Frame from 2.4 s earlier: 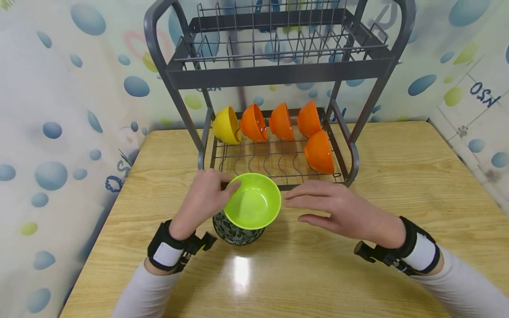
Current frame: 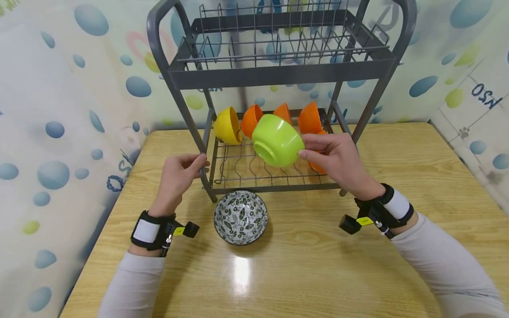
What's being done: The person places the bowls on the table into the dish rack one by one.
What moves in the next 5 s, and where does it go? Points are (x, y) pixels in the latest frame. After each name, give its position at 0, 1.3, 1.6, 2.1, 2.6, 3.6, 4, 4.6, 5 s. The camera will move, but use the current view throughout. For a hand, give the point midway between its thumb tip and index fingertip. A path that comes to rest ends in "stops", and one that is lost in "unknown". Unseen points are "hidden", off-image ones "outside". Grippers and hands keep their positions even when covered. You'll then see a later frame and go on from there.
lime green bowl: (278, 141) (287, 152) stops
right hand: (294, 147) (293, 150) (295, 150) (293, 152) (290, 153) (302, 153) (346, 146) (349, 155) (349, 157)

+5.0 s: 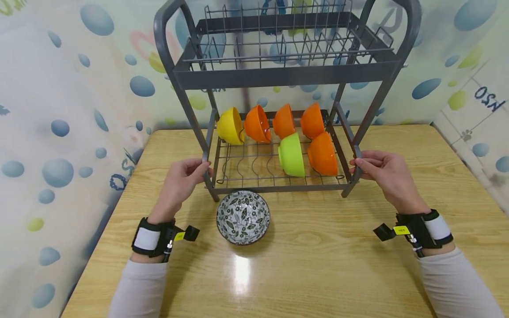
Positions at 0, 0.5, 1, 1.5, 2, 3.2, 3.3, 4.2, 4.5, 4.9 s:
pink bowl with dark floral interior: (243, 217) (243, 217) (243, 217) (243, 217) (243, 217) (241, 213) (242, 213) (249, 212) (257, 213) (258, 213)
left hand: (205, 164) (202, 187) (220, 208) (225, 209) (222, 209) (219, 204) (219, 203) (221, 204) (229, 204) (234, 204)
right hand: (352, 158) (351, 159) (351, 159) (352, 159) (351, 160) (352, 160) (351, 160) (339, 167) (289, 217) (273, 232)

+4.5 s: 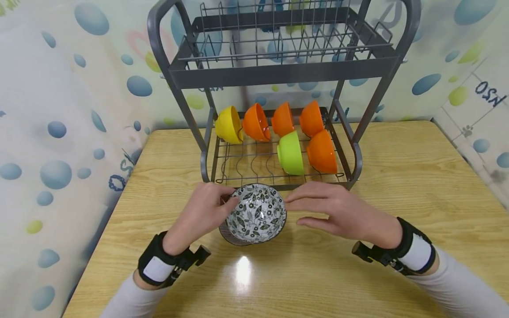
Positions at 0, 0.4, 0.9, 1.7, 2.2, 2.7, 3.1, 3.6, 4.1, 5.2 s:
pink bowl with dark floral interior: (256, 213) (257, 212) (257, 213) (254, 203) (245, 186) (245, 152) (247, 143) (251, 149) (253, 155) (253, 156)
left hand: (228, 204) (232, 204) (233, 204) (198, 149) (189, 111) (192, 115) stops
right hand: (288, 216) (273, 231) (275, 228) (272, 220) (263, 200) (259, 157) (255, 144) (257, 146) (257, 151) (251, 155)

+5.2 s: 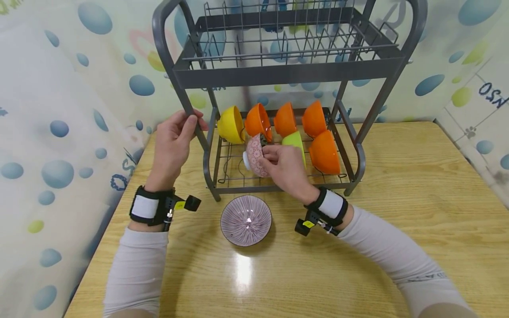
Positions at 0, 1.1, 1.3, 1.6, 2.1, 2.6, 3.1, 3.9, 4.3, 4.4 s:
left hand: (196, 117) (195, 117) (195, 117) (195, 117) (195, 117) (195, 117) (185, 130) (214, 201) (228, 211) (229, 214)
right hand: (254, 155) (252, 157) (255, 154) (275, 144) (336, 142) (357, 153) (356, 156) stops

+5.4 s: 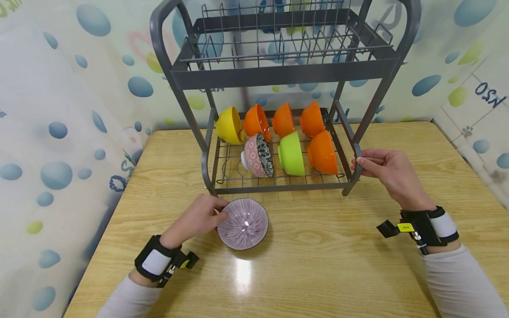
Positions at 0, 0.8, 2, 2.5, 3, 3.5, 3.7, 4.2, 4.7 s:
purple striped bowl: (243, 223) (235, 220) (234, 222) (235, 218) (237, 217) (227, 200) (226, 188) (226, 157) (228, 152)
left hand: (223, 216) (220, 206) (221, 209) (221, 204) (181, 142) (180, 101) (185, 104) stops
right hand: (353, 157) (352, 158) (249, 238) (251, 234) (251, 230) (242, 206) (241, 192) (237, 161) (234, 149)

